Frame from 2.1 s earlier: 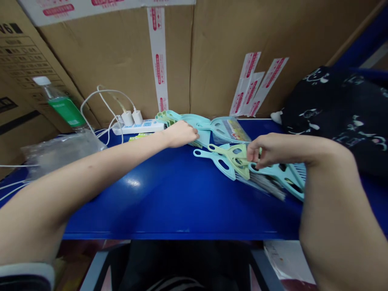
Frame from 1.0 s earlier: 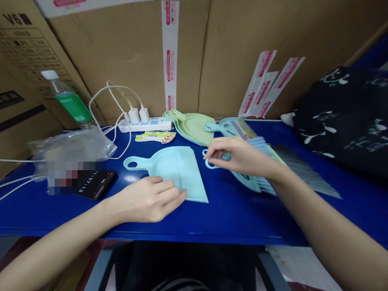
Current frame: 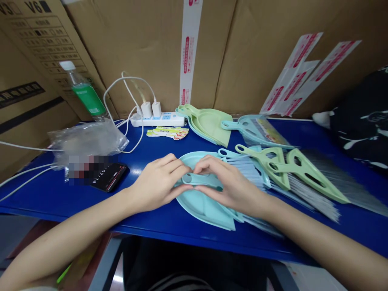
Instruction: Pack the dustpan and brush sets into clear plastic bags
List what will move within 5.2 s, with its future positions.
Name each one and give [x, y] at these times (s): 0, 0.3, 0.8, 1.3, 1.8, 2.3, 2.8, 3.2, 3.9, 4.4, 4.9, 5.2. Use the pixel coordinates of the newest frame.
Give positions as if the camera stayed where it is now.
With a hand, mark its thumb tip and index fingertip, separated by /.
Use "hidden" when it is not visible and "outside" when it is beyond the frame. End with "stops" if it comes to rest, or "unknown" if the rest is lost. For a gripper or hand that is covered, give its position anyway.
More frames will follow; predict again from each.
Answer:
light blue hand brush: [230, 192] [210, 192] [197, 188] [199, 189] [200, 192] [200, 193] [199, 193] [195, 190] [195, 186] [193, 188] stops
left hand: [193, 184]/[187, 176] [175, 175]/[172, 170] [167, 164]/[160, 171] [173, 170]/[168, 179] [178, 176]/[173, 183] [176, 177]/[173, 183] [173, 174]/[170, 181] [170, 169]/[166, 179] [168, 170]/[160, 179] [167, 172]/[157, 180] stops
right hand: [194, 186]/[193, 178] [198, 191]/[186, 174] [195, 205]/[178, 176] [196, 209]/[176, 179] [197, 217]/[176, 181] [196, 214]/[176, 181] [197, 214]/[178, 179] [206, 176]/[195, 168] [215, 157]/[204, 152] [197, 137]/[191, 139] [184, 132]/[183, 137] [184, 135]/[186, 137]

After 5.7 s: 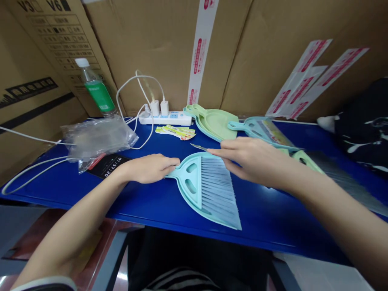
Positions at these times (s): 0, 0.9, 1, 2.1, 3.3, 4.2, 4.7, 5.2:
light blue dustpan: [205, 188] [206, 187] [206, 187] [206, 186] [217, 190] [218, 191] [220, 187] [225, 190]
light blue hand brush: [202, 183] [202, 183] [203, 183] [203, 182] [213, 185] [214, 186] [217, 182] [222, 185]
colorful paper label card: [203, 149] [219, 188] [219, 188] [219, 187] [233, 190] [235, 192] [237, 190] [247, 193]
clear plastic bag: [101, 137] [101, 137] [101, 137] [101, 137] [101, 137] [101, 136] [112, 136] [147, 143]
left hand: [178, 168]/[170, 175] [179, 168]/[171, 175] [179, 167]/[171, 175] [179, 168]/[171, 176] [183, 166]/[186, 171] [124, 144]/[130, 143] [146, 141]/[149, 144] [173, 160]/[175, 163]
right hand: [223, 155]/[207, 153] [215, 206]/[205, 162] [214, 208]/[204, 161] [219, 174]/[216, 147] [224, 157]/[212, 155] [224, 153]/[219, 160] [230, 151]/[221, 158] [232, 151]/[225, 160]

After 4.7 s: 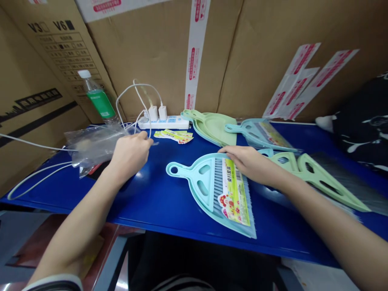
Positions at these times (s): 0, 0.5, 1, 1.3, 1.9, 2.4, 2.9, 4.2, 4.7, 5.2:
light blue dustpan: [217, 190] [222, 193] [230, 175] [229, 183] [232, 190] [234, 190] [222, 198] [213, 191] [208, 192] [203, 188]
light blue hand brush: [214, 185] [218, 187] [227, 169] [226, 177] [227, 183] [228, 184] [217, 191] [207, 185] [203, 186] [199, 181]
colorful paper label card: [233, 192] [243, 195] [251, 180] [249, 186] [253, 193] [255, 193] [243, 200] [230, 196] [223, 198] [217, 194]
clear plastic bag: [112, 141] [145, 147] [161, 158] [166, 170] [166, 171] [165, 171] [168, 173] [177, 178] [181, 183] [187, 183]
left hand: [144, 146]/[147, 148] [170, 164]/[173, 167] [176, 184]/[187, 186] [184, 192]/[184, 195] [178, 174]/[171, 175] [174, 168]/[173, 172] [181, 170]/[175, 175] [160, 159]/[166, 162] [168, 159]/[167, 158] [162, 155]/[165, 156]
right hand: [227, 154]/[218, 161] [227, 154]/[222, 163] [239, 142]/[233, 149] [237, 147]/[233, 157] [236, 152]/[232, 162] [235, 151]/[233, 161] [227, 156]/[225, 166] [225, 155]/[225, 159] [220, 157]/[223, 161] [216, 156]/[218, 161]

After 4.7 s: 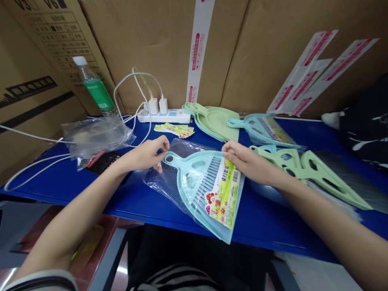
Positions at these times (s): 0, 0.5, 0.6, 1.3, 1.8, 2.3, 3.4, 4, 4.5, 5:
light blue dustpan: [207, 187] [203, 183] [201, 181] [198, 172] [191, 169] [190, 169] [191, 170] [192, 173] [192, 178] [185, 176]
light blue hand brush: [203, 181] [199, 176] [197, 175] [196, 168] [189, 166] [188, 166] [189, 167] [189, 170] [188, 172] [183, 170]
colorful paper label card: [223, 193] [216, 189] [216, 188] [214, 176] [207, 172] [205, 171] [206, 174] [204, 179] [199, 185] [187, 186]
clear plastic bag: [181, 178] [186, 178] [186, 177] [192, 175] [196, 176] [198, 174] [197, 177] [197, 181] [197, 187] [188, 189]
left hand: [167, 154]/[167, 152] [161, 149]/[165, 151] [160, 148]/[164, 149] [154, 149]/[161, 151] [147, 149]/[154, 151] [147, 149]/[153, 150] [164, 151]/[173, 152] [169, 149]/[172, 152] [179, 155]/[177, 152] [177, 152]/[178, 144]
right hand: [221, 152]/[224, 157] [217, 151]/[219, 156] [217, 150]/[217, 154] [220, 154]/[215, 144] [224, 160]/[215, 141] [223, 158]/[215, 148] [230, 150]/[228, 156] [231, 154]/[228, 154] [240, 170]/[235, 170] [217, 172]/[224, 170]

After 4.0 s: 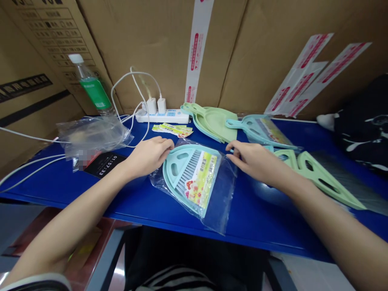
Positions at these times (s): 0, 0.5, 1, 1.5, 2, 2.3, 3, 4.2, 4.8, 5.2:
light blue dustpan: [190, 174] [190, 179] [183, 177] [185, 178] [194, 176] [196, 170] stops
light blue hand brush: [187, 171] [187, 173] [181, 171] [183, 172] [192, 170] [195, 165] stops
colorful paper label card: [202, 179] [197, 186] [185, 187] [187, 188] [196, 188] [195, 182] [198, 182] stops
clear plastic bag: [195, 182] [195, 188] [186, 190] [187, 190] [196, 189] [194, 181] stops
left hand: [168, 149]/[170, 152] [177, 156]/[175, 153] [176, 152]/[177, 145] [172, 148]/[160, 159] [177, 157]/[179, 157] [181, 162]/[185, 152] [184, 190]/[178, 184] [173, 191]/[175, 194] [174, 190]/[182, 195] [173, 189]/[179, 196]
right hand: [229, 154]/[226, 155] [238, 171]/[233, 171] [215, 173]/[222, 170] [214, 177]/[222, 180] [224, 183]/[233, 185] [223, 186]/[232, 185] [221, 186]/[229, 188] [235, 190]/[220, 200] [235, 189]/[217, 198] [232, 191]/[216, 199]

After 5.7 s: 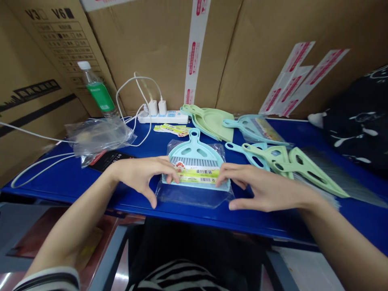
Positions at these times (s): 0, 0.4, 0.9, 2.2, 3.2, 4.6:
clear plastic bag: [195, 174] [195, 168] stops
left hand: [162, 211]/[178, 190] [169, 185]/[170, 193] [179, 183]/[172, 187] [182, 175]/[176, 180] [179, 172]/[183, 172] [169, 166]/[184, 173]
right hand: [225, 205]/[217, 191] [219, 187]/[223, 194] [217, 182]/[219, 190] [213, 176]/[216, 183] [216, 174]/[213, 172] [223, 173]/[205, 176]

